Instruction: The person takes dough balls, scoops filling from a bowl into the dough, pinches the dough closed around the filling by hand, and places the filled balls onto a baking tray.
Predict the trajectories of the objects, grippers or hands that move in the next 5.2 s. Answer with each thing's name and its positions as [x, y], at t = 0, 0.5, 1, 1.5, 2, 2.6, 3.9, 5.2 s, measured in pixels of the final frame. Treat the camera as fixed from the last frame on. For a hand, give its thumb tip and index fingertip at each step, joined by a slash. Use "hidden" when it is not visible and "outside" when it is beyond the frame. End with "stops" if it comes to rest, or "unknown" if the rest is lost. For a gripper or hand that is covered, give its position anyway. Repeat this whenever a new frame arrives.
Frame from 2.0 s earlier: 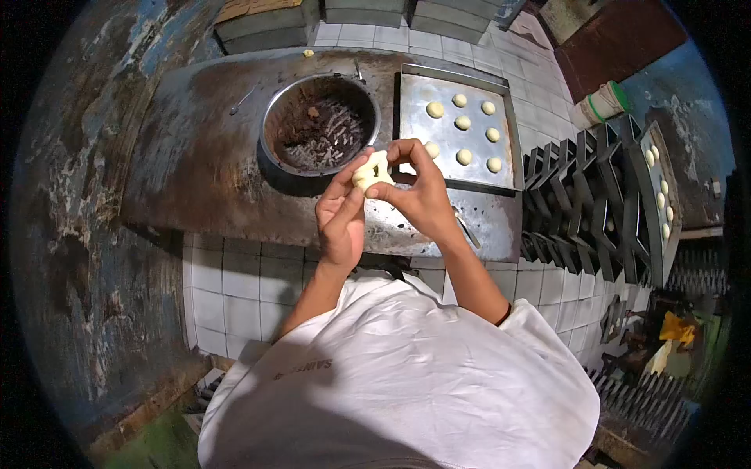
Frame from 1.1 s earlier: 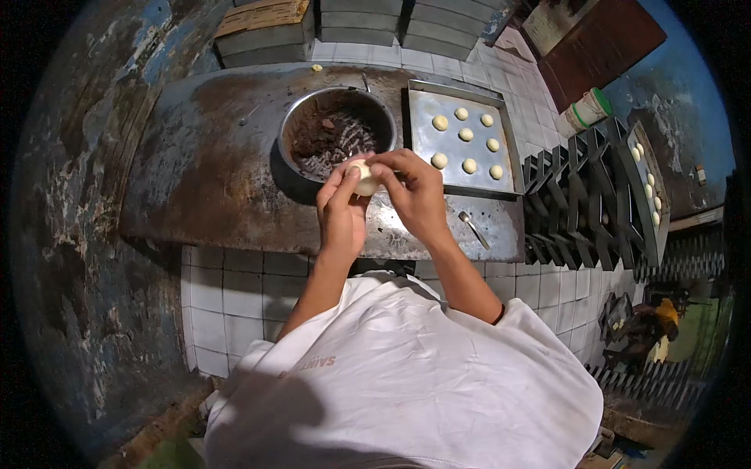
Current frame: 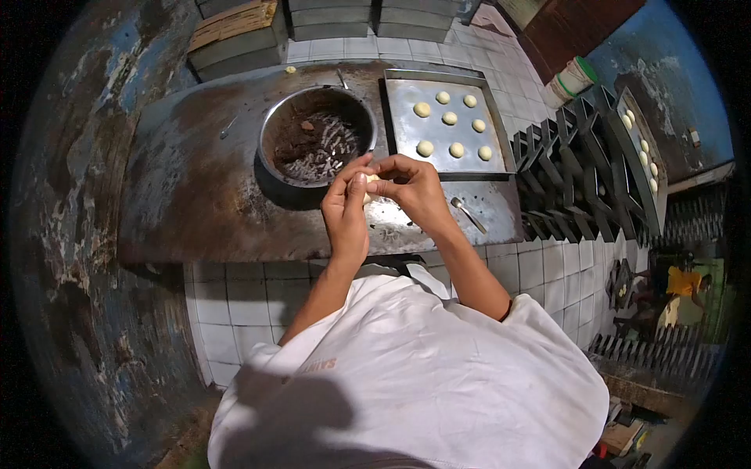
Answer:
pale dough ball: [370, 185] [403, 175] [430, 129] [401, 84] [409, 96] stops
pale dough ball: [421, 109] [421, 109] [421, 109] [421, 109] [420, 108] [456, 132] [279, 213] [451, 170]
metal spoon: [468, 215] [468, 215] [468, 215] [468, 215] [468, 215] [468, 215] [329, 144] [436, 173]
left hand: [358, 176]/[370, 169] [397, 154]/[405, 159] [421, 147]/[414, 139] [376, 207]/[374, 205] [380, 197]/[378, 197] [459, 122]/[456, 123] [260, 209]/[267, 205] [428, 150]/[448, 148]
right hand: [371, 182]/[375, 177] [408, 176]/[408, 163] [436, 127]/[426, 125] [402, 80]/[400, 77] [421, 108]/[421, 102] [471, 113]/[458, 120] [323, 141]/[325, 143] [470, 167]/[458, 168]

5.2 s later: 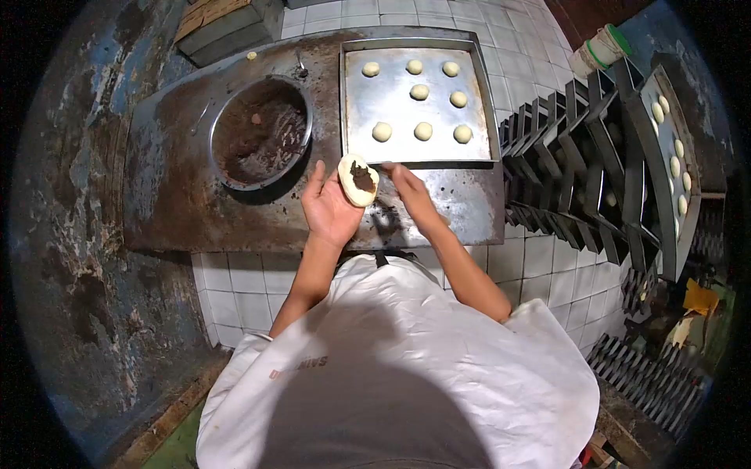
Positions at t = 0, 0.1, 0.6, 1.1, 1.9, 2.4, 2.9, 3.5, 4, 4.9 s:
pale dough ball: [358, 181] [363, 182] [335, 191] [272, 194] [227, 216] [223, 217] [258, 202] [342, 179] [373, 92] [380, 100]
metal spoon: [380, 166] hidden hidden hidden [427, 209] stops
left hand: [317, 164]/[351, 154] [332, 168]/[359, 162] [331, 209]/[324, 182] [237, 217]/[239, 189] [187, 227]/[194, 210] [173, 230]/[180, 216] [220, 214]/[230, 203] [322, 151]/[340, 153] [304, 183]/[308, 177] [280, 297]/[283, 294]
right hand: [390, 172]/[385, 170] [383, 166]/[367, 163] [344, 195]/[339, 180] [256, 198]/[262, 192] [202, 233]/[199, 222] [204, 229]/[204, 216] [232, 216]/[237, 209] [341, 167]/[346, 156] [368, 98]/[367, 79] [487, 135]/[511, 129]

